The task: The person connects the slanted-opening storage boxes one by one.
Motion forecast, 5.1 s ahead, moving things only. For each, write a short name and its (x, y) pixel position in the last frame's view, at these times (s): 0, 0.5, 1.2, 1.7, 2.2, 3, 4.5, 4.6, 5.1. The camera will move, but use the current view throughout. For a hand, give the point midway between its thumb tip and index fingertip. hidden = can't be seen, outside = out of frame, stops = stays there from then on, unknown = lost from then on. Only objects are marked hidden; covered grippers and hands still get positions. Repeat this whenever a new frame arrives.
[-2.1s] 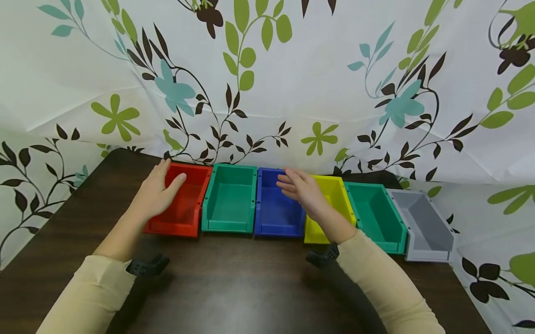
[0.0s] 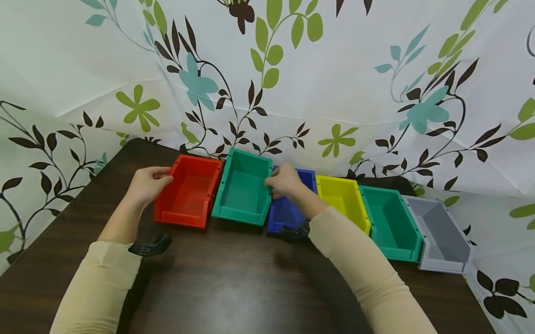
right hand: (264, 183) (265, 181) (264, 181) (258, 173) (250, 166) (213, 180) (213, 188) stops

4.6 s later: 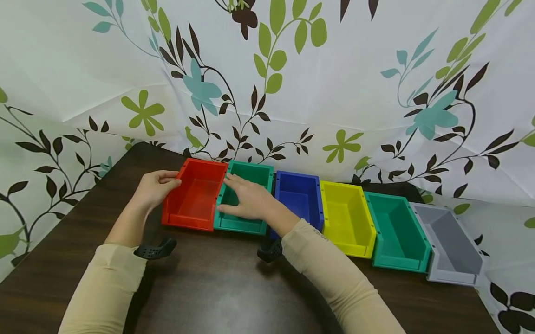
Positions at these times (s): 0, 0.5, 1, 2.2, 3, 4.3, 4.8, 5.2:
red storage box: (196, 194) (197, 194) (196, 193) (199, 194) (192, 191) (188, 191) (187, 190) (184, 189)
blue storage box: (298, 204) (298, 204) (298, 204) (298, 204) (298, 204) (298, 204) (294, 206) (285, 203)
left hand: (173, 177) (173, 177) (173, 176) (178, 171) (219, 180) (211, 183) stops
right hand: (215, 194) (215, 195) (215, 197) (248, 183) (274, 183) (323, 181) (324, 181) (310, 184)

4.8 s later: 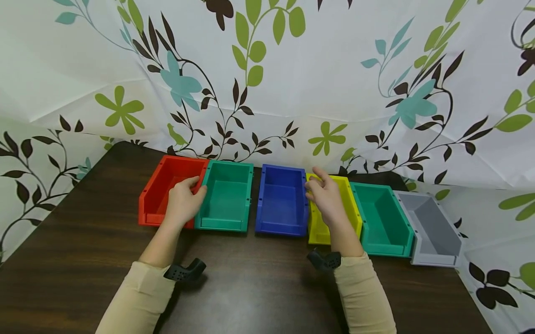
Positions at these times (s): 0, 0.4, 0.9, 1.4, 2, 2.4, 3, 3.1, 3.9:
blue storage box: (282, 200) (273, 198) (272, 199) (273, 197) (278, 191) stops
right hand: (310, 174) (296, 178) (291, 188) (293, 186) (299, 182) (301, 181) (301, 181) (302, 180) (298, 178)

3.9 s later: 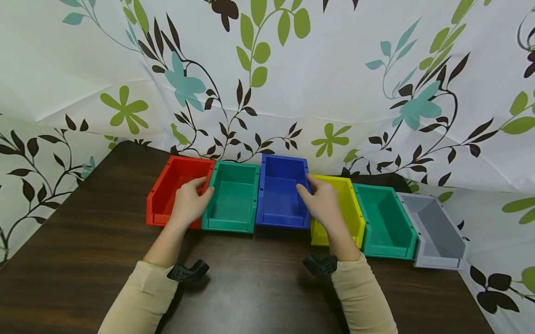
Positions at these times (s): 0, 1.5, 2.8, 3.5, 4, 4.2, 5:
right hand: (301, 179) (258, 195) (256, 197) (255, 199) unknown

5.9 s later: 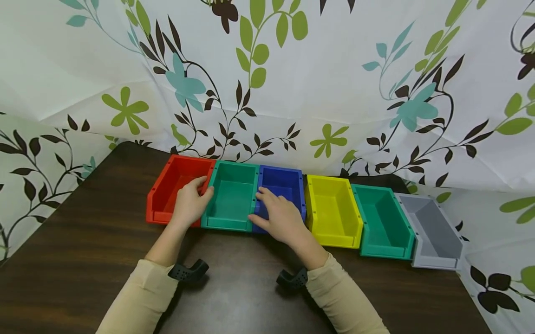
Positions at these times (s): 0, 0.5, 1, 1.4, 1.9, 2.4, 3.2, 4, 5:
red storage box: (177, 189) (177, 189) (172, 188) (166, 188) (160, 187) (154, 187) (144, 188) (148, 190) (148, 190)
green storage box: (232, 196) (231, 195) (225, 196) (220, 195) (214, 195) (208, 195) (199, 195) stops
blue storage box: (279, 200) (279, 201) (274, 201) (268, 200) (263, 200) (256, 199) (247, 199) stops
yellow storage box: (333, 211) (333, 211) (333, 211) (333, 211) (333, 211) (330, 211) (312, 208) (305, 202) (305, 192)
left hand: (203, 181) (203, 182) (196, 181) (189, 181) (183, 180) (176, 179) (167, 178) (215, 183) (219, 187)
right hand: (249, 206) (268, 196) (304, 181) (339, 178) (353, 184) (350, 185) (332, 194) (324, 192) (325, 183)

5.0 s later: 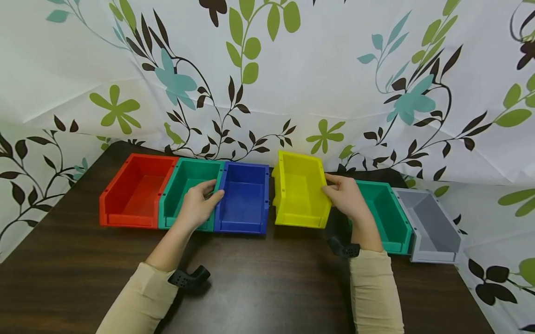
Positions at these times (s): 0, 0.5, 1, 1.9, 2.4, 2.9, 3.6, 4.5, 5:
right hand: (322, 180) (320, 179) (319, 180) (318, 179) (316, 179) (316, 171) (267, 186) stops

